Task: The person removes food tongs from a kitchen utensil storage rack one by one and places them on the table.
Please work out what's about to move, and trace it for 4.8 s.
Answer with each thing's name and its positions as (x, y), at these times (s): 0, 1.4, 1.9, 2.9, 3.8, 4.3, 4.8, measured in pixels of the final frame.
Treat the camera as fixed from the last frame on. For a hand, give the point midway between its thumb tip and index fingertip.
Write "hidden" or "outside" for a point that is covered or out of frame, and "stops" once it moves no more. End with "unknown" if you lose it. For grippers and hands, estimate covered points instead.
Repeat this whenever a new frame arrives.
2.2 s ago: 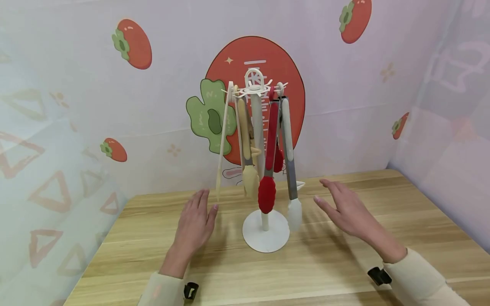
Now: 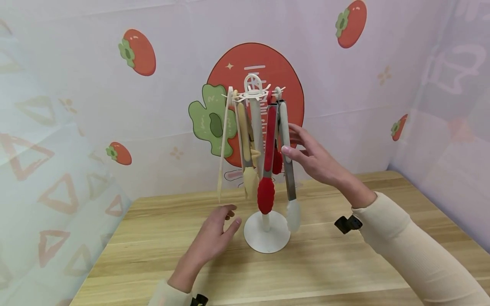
white-tipped steel tongs: (289, 165) (291, 168) (292, 170) (297, 165) (322, 176) (331, 191) (341, 199)
left hand: (234, 215) (245, 224) (245, 222) (242, 215) (223, 191) (216, 177) (215, 165)
right hand: (280, 136) (275, 144) (278, 144) (286, 139) (313, 154) (325, 166) (336, 172)

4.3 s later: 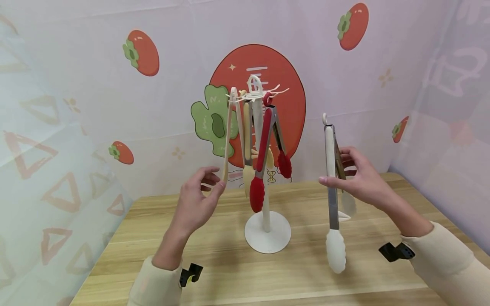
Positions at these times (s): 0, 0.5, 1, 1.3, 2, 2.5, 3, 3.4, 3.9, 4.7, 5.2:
white-tipped steel tongs: (332, 191) (333, 200) (346, 207) (350, 209) (352, 212) (356, 219) (354, 223) (352, 225) (355, 226) stops
left hand: (218, 177) (217, 165) (219, 161) (220, 161) (221, 163) (220, 159) (221, 157) (220, 152) (222, 148) (225, 142) (227, 140)
right hand: (326, 167) (337, 173) (350, 179) (357, 180) (359, 190) (360, 199) (359, 204) (360, 208) stops

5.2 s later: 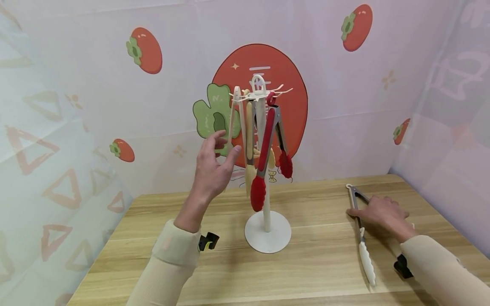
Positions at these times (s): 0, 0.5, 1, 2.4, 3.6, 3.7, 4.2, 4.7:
white-tipped steel tongs: (361, 229) (362, 230) (390, 218) stops
beige plastic tongs: (230, 139) (230, 139) (232, 138) (232, 133) (216, 140) (215, 141) (214, 145) (212, 151)
left hand: (229, 139) (233, 136) (237, 134) (234, 128) (218, 135) (217, 136) (216, 141) (213, 144)
right hand: (359, 212) (355, 209) (344, 201) (317, 208) (302, 206) (303, 205) (302, 203) (300, 201)

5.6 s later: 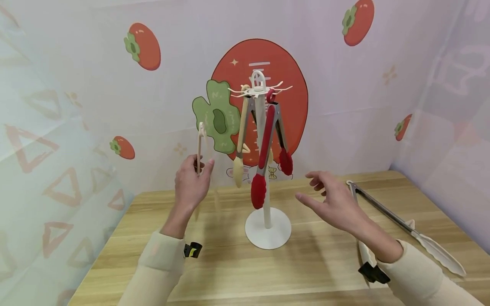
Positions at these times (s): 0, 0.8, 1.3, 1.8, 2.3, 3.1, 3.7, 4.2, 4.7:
beige plastic tongs: (199, 168) (197, 191) (190, 204) (185, 211) (183, 217) (182, 222) (182, 228) (183, 233) (184, 236)
left hand: (203, 159) (193, 178) (185, 189) (180, 196) (178, 200) (175, 206) (176, 214) (178, 219) (179, 221)
right hand: (299, 188) (294, 175) (288, 171) (284, 167) (282, 163) (277, 159) (274, 155) (272, 151) (268, 149)

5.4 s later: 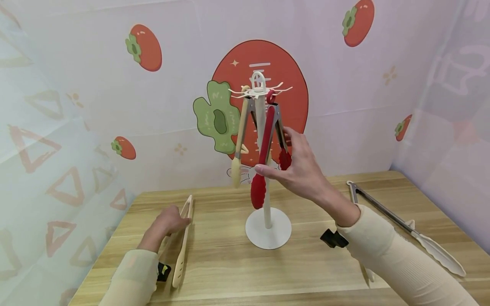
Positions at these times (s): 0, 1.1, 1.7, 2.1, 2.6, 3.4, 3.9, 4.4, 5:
red-tipped steel tongs: (266, 149) (266, 149) (265, 148) (267, 148) (272, 146) (280, 142) (290, 148) (301, 163) (306, 177)
left hand: (181, 224) (180, 224) (183, 209) (189, 198) (193, 192) (199, 187) (201, 182) (205, 171) (210, 154)
right hand: (265, 147) (262, 145) (262, 145) (263, 143) (268, 141) (276, 139) (285, 145) (294, 162) (303, 173)

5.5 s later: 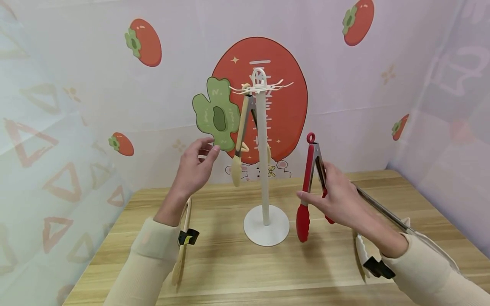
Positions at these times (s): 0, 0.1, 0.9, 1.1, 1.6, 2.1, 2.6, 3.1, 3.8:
red-tipped steel tongs: (307, 185) (307, 188) (307, 205) (307, 209) (308, 218) (307, 221) (306, 224) (304, 228) (304, 230)
left hand: (213, 143) (214, 142) (220, 132) (223, 130) (227, 124) (230, 120) (235, 117) stops
right hand: (306, 180) (307, 181) (308, 201) (309, 204) (309, 213) (310, 214) (307, 223) (305, 228) (305, 231)

